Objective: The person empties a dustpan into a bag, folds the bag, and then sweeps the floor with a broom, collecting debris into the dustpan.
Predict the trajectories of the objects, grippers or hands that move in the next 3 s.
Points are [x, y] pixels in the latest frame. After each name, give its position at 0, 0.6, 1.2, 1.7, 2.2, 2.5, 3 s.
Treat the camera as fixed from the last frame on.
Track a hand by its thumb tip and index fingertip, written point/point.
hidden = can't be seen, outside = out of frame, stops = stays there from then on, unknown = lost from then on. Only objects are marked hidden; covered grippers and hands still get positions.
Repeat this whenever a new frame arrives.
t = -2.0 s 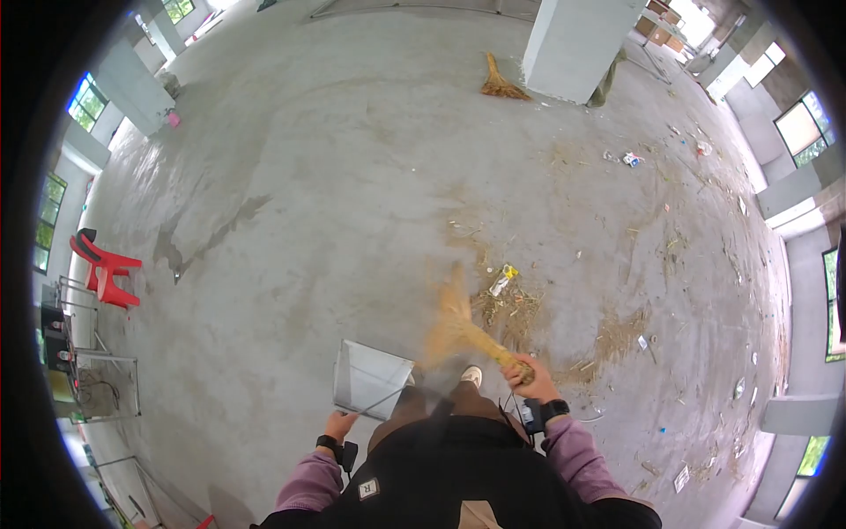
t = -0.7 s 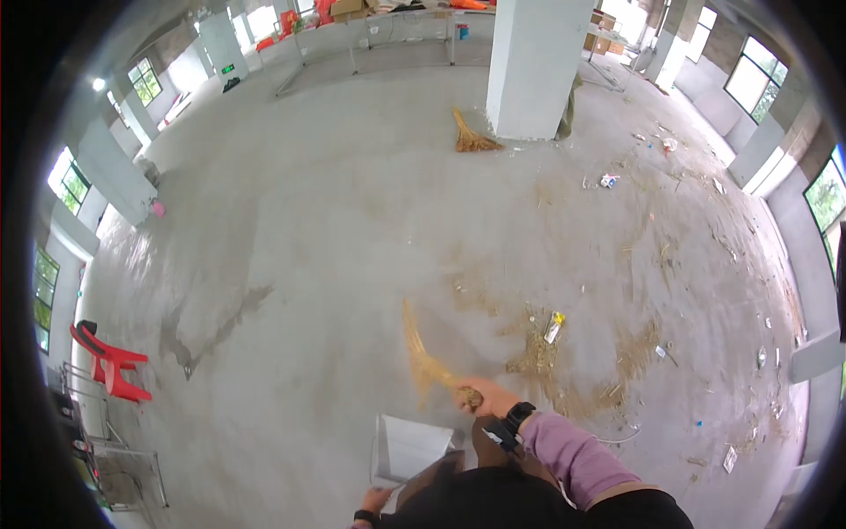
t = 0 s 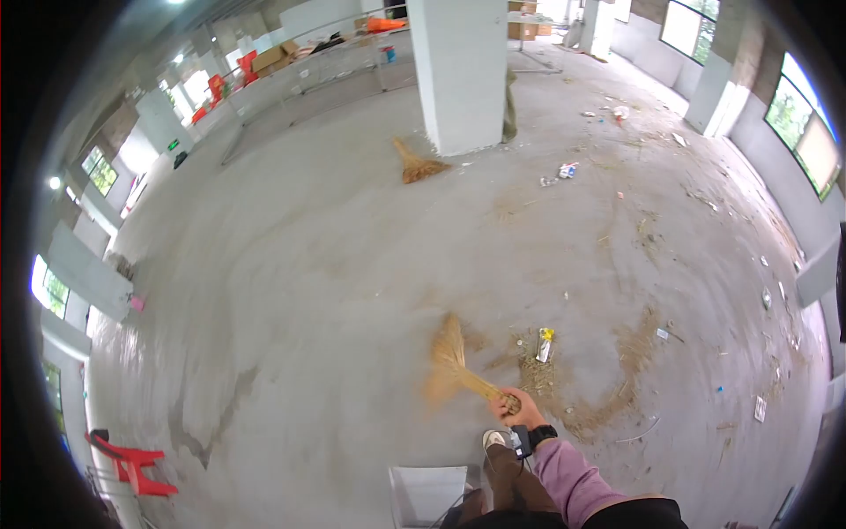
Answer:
straw hand broom: [459, 373] [508, 412] [397, 344] [444, 330] [505, 356] [454, 362] [505, 388]
metal dustpan with wire handle: [428, 495] [423, 485] [410, 479] [394, 438] [387, 431] [392, 455] [395, 465]
left hand: outside/[417, 528] outside [391, 523]/outside [377, 491]/[380, 497] [362, 482]/[362, 488] [362, 489]/[360, 495] [362, 500]/[357, 504]
right hand: [506, 390]/[498, 394] [514, 427]/[514, 431] [424, 358]/[421, 359] [497, 345]/[490, 351] [523, 382]/[520, 386] [486, 391]/[483, 395] [549, 416]/[544, 422]

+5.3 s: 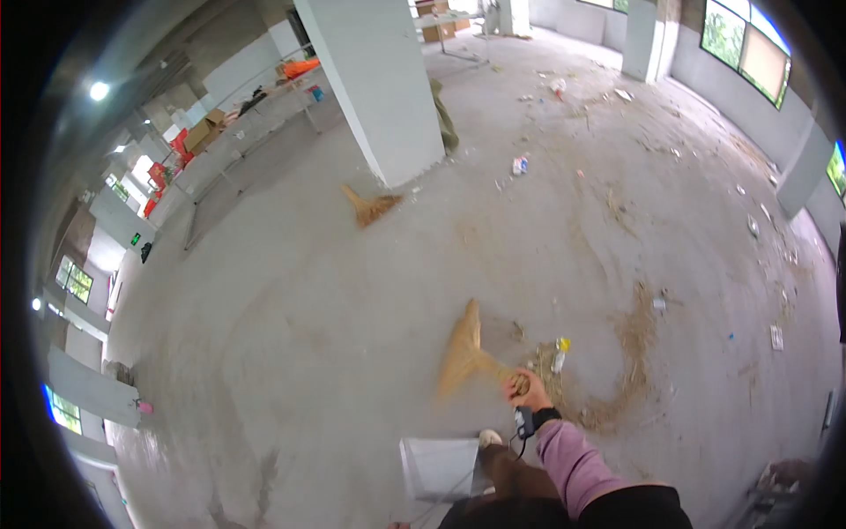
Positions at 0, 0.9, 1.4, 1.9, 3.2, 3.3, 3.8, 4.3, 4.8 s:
straw hand broom: hidden [534, 461] [600, 435] [655, 438] [629, 386] [625, 382] [599, 415] [572, 469] [606, 457]
metal dustpan with wire handle: hidden outside [477, 524] [494, 477] [526, 451] [524, 449] [515, 451] [508, 453] [507, 458]
small yellow and white carton: [560, 354] [560, 354] [576, 358] [574, 354] [574, 354] [574, 354] [551, 388] [526, 421] [501, 450]

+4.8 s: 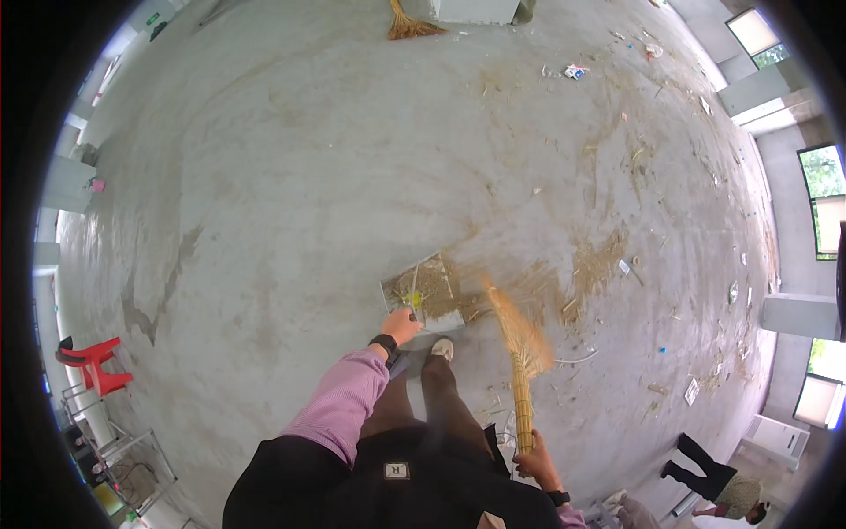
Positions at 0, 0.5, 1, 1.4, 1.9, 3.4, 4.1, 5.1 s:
straw hand broom: [520, 354] [471, 370] [513, 362] [458, 350] [463, 368] [445, 337] [476, 287] [493, 281]
metal dustpan with wire handle: [422, 296] [416, 292] [401, 293] [391, 291] [388, 291] [316, 354] [326, 370] [341, 358]
small yellow and white carton: [414, 299] [409, 297] [393, 293] [390, 292] [384, 296] [318, 364] [324, 389] [341, 378]
left hand: [419, 324]/[412, 321] [419, 324]/[415, 321] [396, 318]/[390, 315] [389, 315]/[386, 312] [388, 323]/[381, 320] [285, 383]/[281, 387] [276, 407]/[279, 420] [287, 413]/[290, 427]
right hand: [517, 458]/[534, 432] [504, 472]/[511, 443] [512, 453]/[526, 429] [484, 446]/[492, 420] [489, 468]/[499, 443] [437, 409]/[436, 407] [525, 332]/[515, 333] [531, 332]/[524, 332]

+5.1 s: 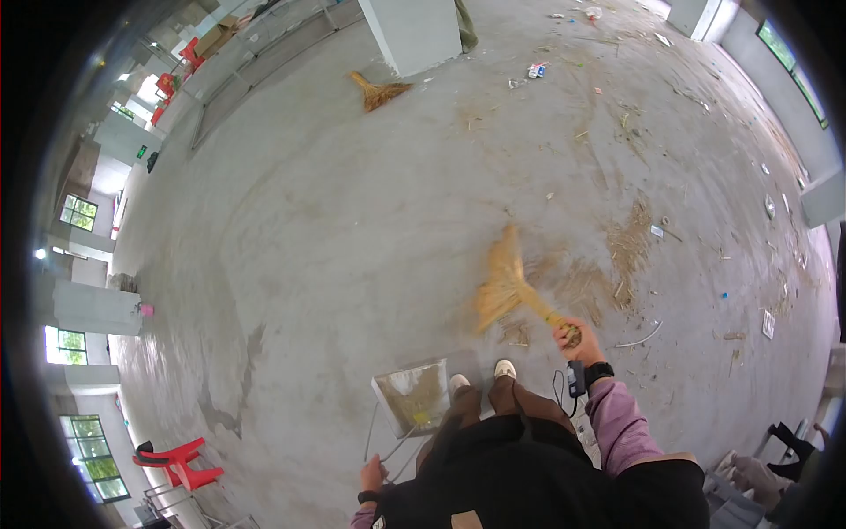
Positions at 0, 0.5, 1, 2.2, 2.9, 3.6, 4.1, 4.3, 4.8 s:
straw hand broom: [518, 287] [495, 292] [549, 302] [587, 281] [615, 291] [536, 289] [519, 246] [458, 232] [381, 207]
metal dustpan with wire handle: [414, 397] [414, 409] [413, 406] [433, 386] [434, 367] [430, 354] [410, 337] [405, 334] [412, 313]
small yellow and white carton: [420, 418] [422, 431] [421, 428] [439, 407] [439, 389] [432, 377] [408, 356] [403, 353] [414, 331]
left hand: [374, 456]/[379, 467] [371, 453]/[376, 465] [372, 459]/[376, 472] [381, 431]/[384, 443] [373, 413]/[375, 423] [372, 387]/[374, 397] [381, 376]/[384, 386] [384, 370]/[385, 383] [386, 366]/[391, 377]
right hand: [567, 320]/[561, 323] [545, 350]/[541, 350] [594, 342]/[590, 344] [607, 342]/[602, 334] [620, 336]/[618, 340] [578, 323]/[574, 325] [531, 300]/[532, 302] [499, 280]/[499, 285] [411, 212]/[407, 216]

